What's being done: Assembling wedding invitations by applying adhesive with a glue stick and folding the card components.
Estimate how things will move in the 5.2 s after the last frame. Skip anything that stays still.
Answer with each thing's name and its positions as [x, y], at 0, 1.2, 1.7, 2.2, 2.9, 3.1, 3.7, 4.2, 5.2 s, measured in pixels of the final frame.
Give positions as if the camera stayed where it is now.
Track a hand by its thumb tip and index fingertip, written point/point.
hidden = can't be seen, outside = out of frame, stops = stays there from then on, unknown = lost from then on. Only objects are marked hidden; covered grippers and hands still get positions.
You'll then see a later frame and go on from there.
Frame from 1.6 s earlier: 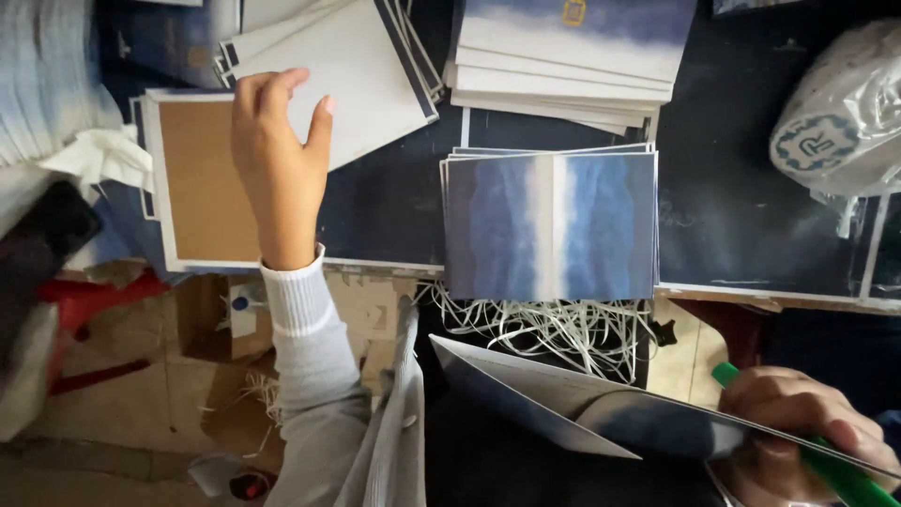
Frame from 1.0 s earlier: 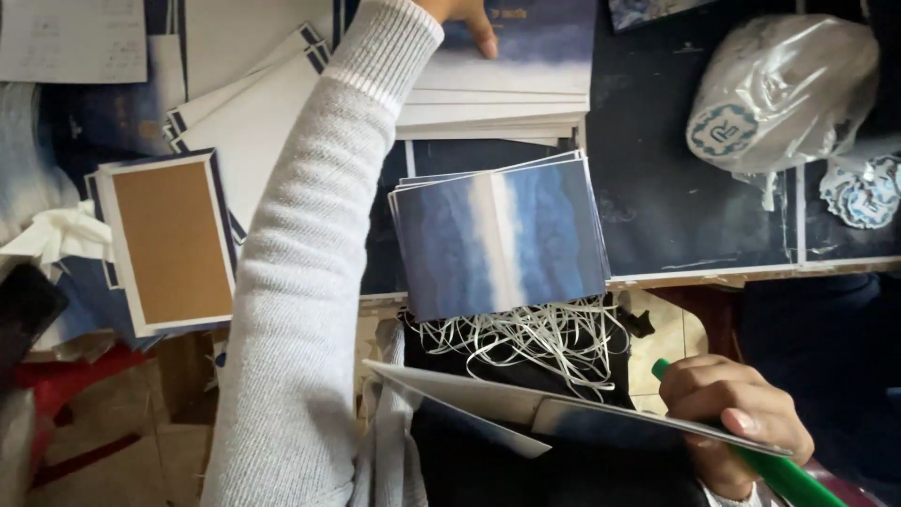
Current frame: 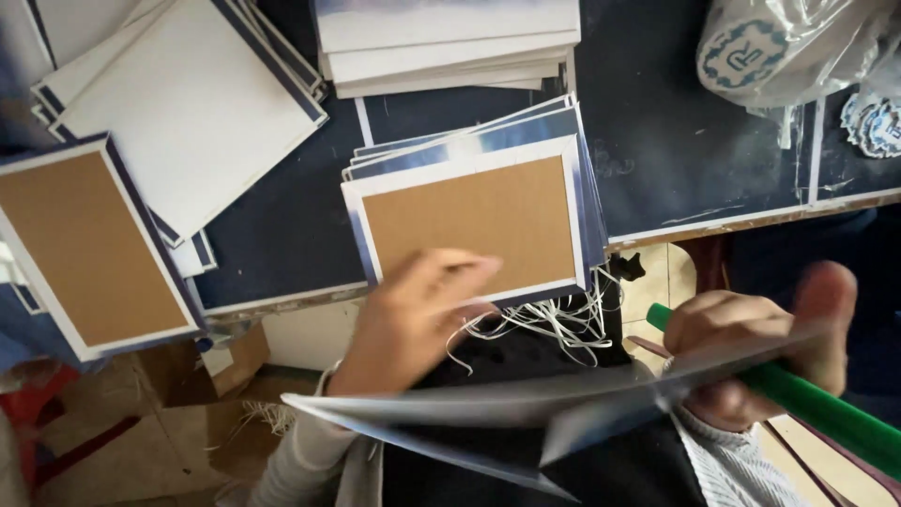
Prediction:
green stick-shaped tool: [788, 390] [584, 228] [586, 230] [595, 223] [579, 215] [582, 209] [650, 195] [629, 204] [427, 285]
blue and white gatefold card: [549, 415] [465, 241] [472, 238] [476, 239] [470, 235] [470, 234] [474, 216] [466, 211] [476, 217]
left hand: [491, 307]/[494, 262] [364, 245]/[360, 271] [371, 229]/[362, 253] [369, 227]/[358, 260] [390, 233]/[363, 263] [392, 233]/[364, 264] [390, 225]/[361, 251] [386, 223]/[363, 255] [420, 325]/[371, 292]
right hand: [717, 409]/[847, 273] [561, 214]/[574, 167] [570, 218]/[578, 172] [569, 210]/[581, 167] [581, 216]/[576, 159] [576, 209]/[575, 154] [590, 213]/[606, 164] [583, 248]/[598, 241] [416, 291]/[363, 282]

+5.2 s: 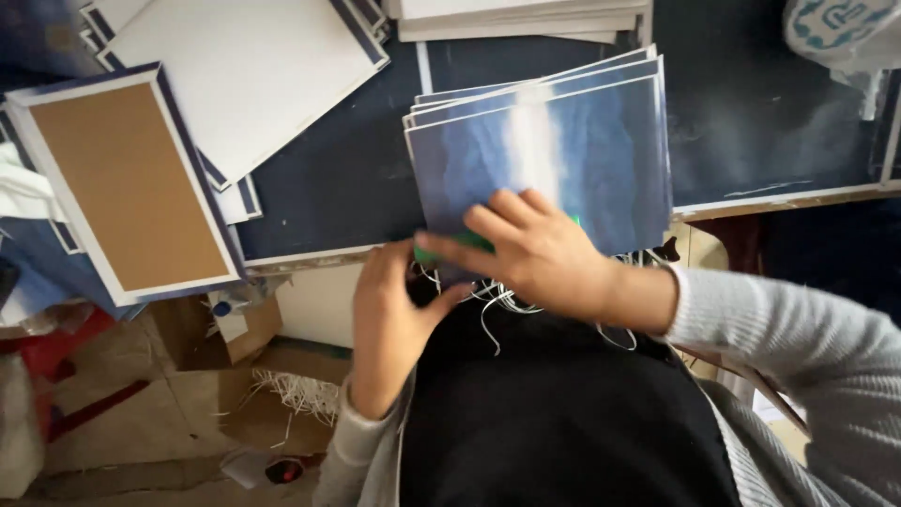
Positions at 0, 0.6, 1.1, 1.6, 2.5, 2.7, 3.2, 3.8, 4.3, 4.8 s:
green stick-shaped tool: [486, 242] [528, 307] [581, 184] [576, 186] [569, 188] outside [525, 175] [747, 139] [807, 188] [842, 209]
blue and white gatefold card: [538, 176] [537, 198] [548, 182] [569, 183] [599, 176] [582, 177] [570, 179] [442, 211] stops
blue invitation cover with brown board back: outside outside outside outside outside outside outside outside [625, 251] [625, 251]
blue and white gatefold card: [246, 70] [246, 70] [246, 70] [246, 70] [246, 70] [246, 70] [246, 70] [246, 70] [246, 70] [205, 28]
left hand: [470, 286]/[422, 249] [468, 267]/[422, 198] [448, 246]/[427, 223] [458, 247]/[431, 220] [516, 304]/[460, 191] [503, 209]/[466, 178] outside outside [388, 122]/[355, 83] [115, 116]/[110, 75]
right hand: [471, 249]/[421, 235] [508, 319]/[467, 312] [544, 239]/[619, 153] unknown

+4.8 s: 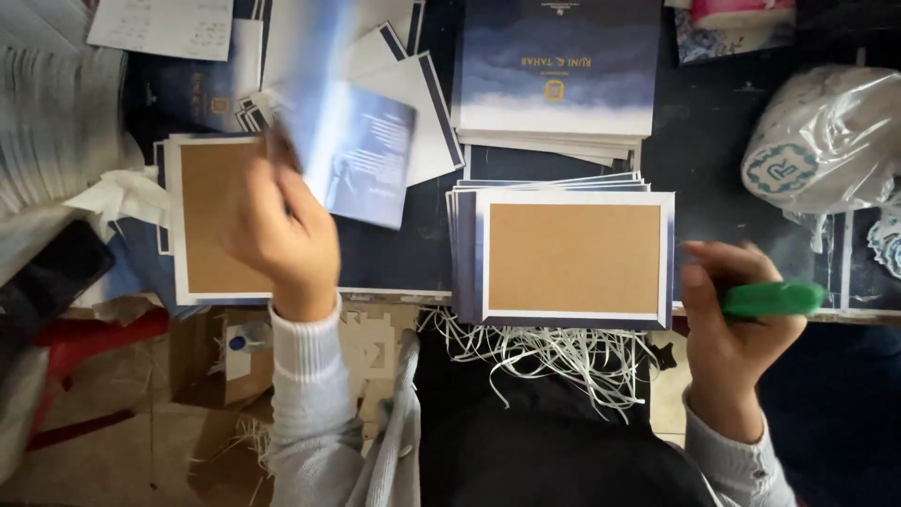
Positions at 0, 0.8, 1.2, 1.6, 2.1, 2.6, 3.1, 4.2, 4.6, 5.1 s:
green stick-shaped tool: [767, 300] [500, 275] [510, 286] [756, 226] [853, 312] [607, 317] [530, 336] [798, 324] [625, 389] [662, 403]
blue and white gatefold card: [331, 120] [414, 117] [440, 123] [723, 91] [814, 131] [593, 122] [566, 156] [381, 182] [97, 152] [235, 232]
blue and white gatefold card: hidden hidden [352, 135] [394, 220] [340, 215] [297, 108] stops
thin white tape backing strips: hidden hidden hidden hidden hidden hidden hidden [670, 257] [448, 308] [392, 324]
left hand: [273, 159]/[280, 137] [417, 226]/[453, 193] [509, 223]/[511, 230] [473, 251]/[449, 192] [302, 212]/[295, 197] [496, 261]/[512, 217] [508, 258]/[518, 263] [275, 223]/[271, 235] [89, 245]/[41, 232] [306, 148]/[327, 158]
right hand: [691, 260]/[696, 253] [506, 227]/[501, 219] [509, 243]/[521, 184] [692, 180]/[710, 230] [801, 222]/[798, 227] [617, 262]/[620, 245] [548, 286]/[547, 297] [700, 304]/[724, 317] [628, 411]/[627, 405] [674, 414]/[670, 402]

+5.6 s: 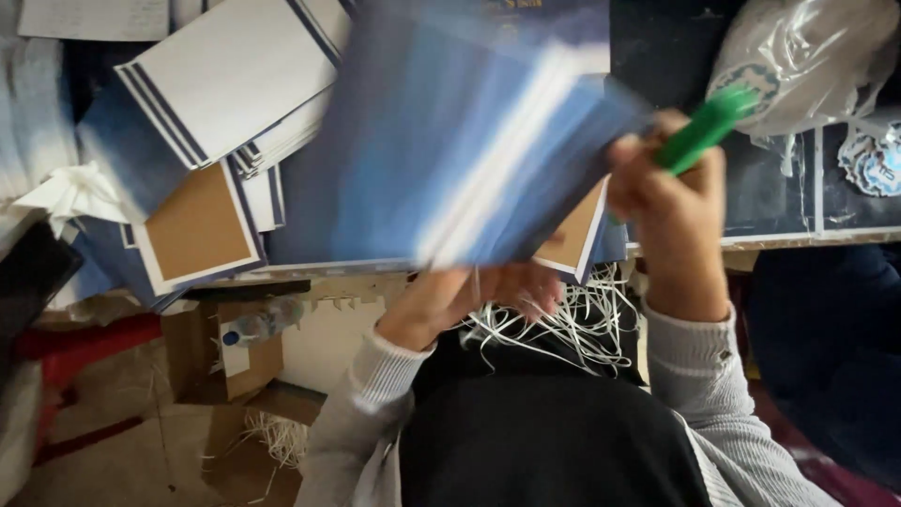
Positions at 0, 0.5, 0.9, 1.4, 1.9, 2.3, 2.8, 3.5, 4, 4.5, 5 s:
green stick-shaped tool: [700, 134] [866, 135] [854, 187] [795, 229] [844, 204] [774, 199] [770, 243] [766, 297] [646, 218] [631, 207] [631, 202]
blue invitation cover with brown board back: [574, 232] [574, 232] [501, 230] [523, 196] [513, 199] [513, 199] [513, 199] [513, 199] [513, 199] [513, 199] hidden
blue and white gatefold card: [479, 148] [690, 71] [607, 136] [547, 196] [656, 184] [573, 120] [569, 181] [564, 254] [533, 209] [526, 201] [527, 200]
left hand: [504, 268]/[559, 260] [529, 369]/[535, 336] [496, 224]/[476, 220] [402, 162]/[403, 100] [454, 208]/[479, 157] [502, 161]/[483, 94] [511, 184]/[524, 121] [450, 242]/[429, 255] [442, 211]/[432, 236] [441, 207]/[431, 230] [445, 205]/[434, 227]
right hand: [621, 154]/[644, 141] [828, 88]/[844, 110] [784, 156]/[824, 144] [697, 207]/[724, 192] [818, 162]/[816, 210] [723, 177]/[701, 173] unknown

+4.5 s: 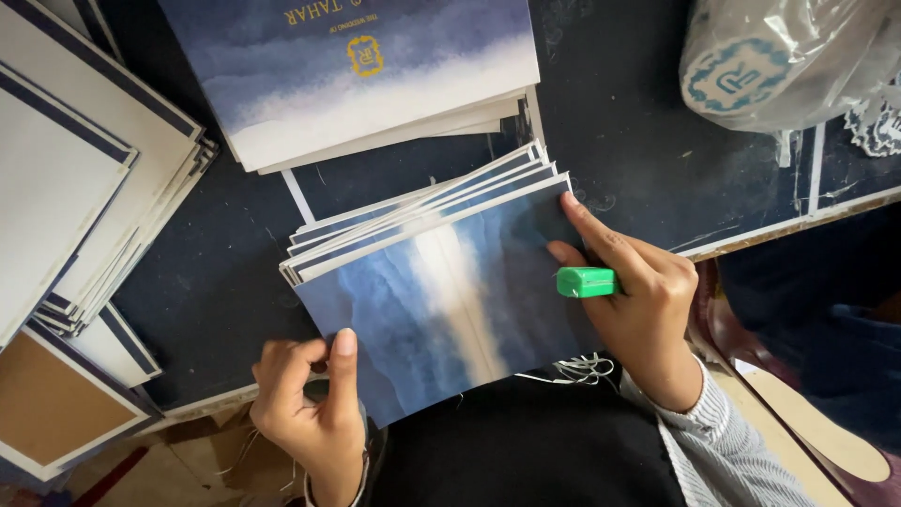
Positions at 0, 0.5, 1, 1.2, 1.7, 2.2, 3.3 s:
green stick-shaped tool: [587, 282] [586, 275] [598, 257] [603, 257] [588, 261] [600, 247] [605, 260]
left hand: [345, 332]/[341, 362] [350, 326]/[345, 354] [350, 324]/[341, 354] [353, 323]/[340, 361] [363, 316]/[346, 355] [356, 313]/[344, 352] [340, 309]/[334, 338]
right hand: [554, 242]/[570, 202] [554, 242]/[570, 199] [560, 230]/[576, 194] [559, 229]/[578, 192] [565, 231]/[569, 194] [570, 252]/[578, 180] [564, 300]/[603, 299]

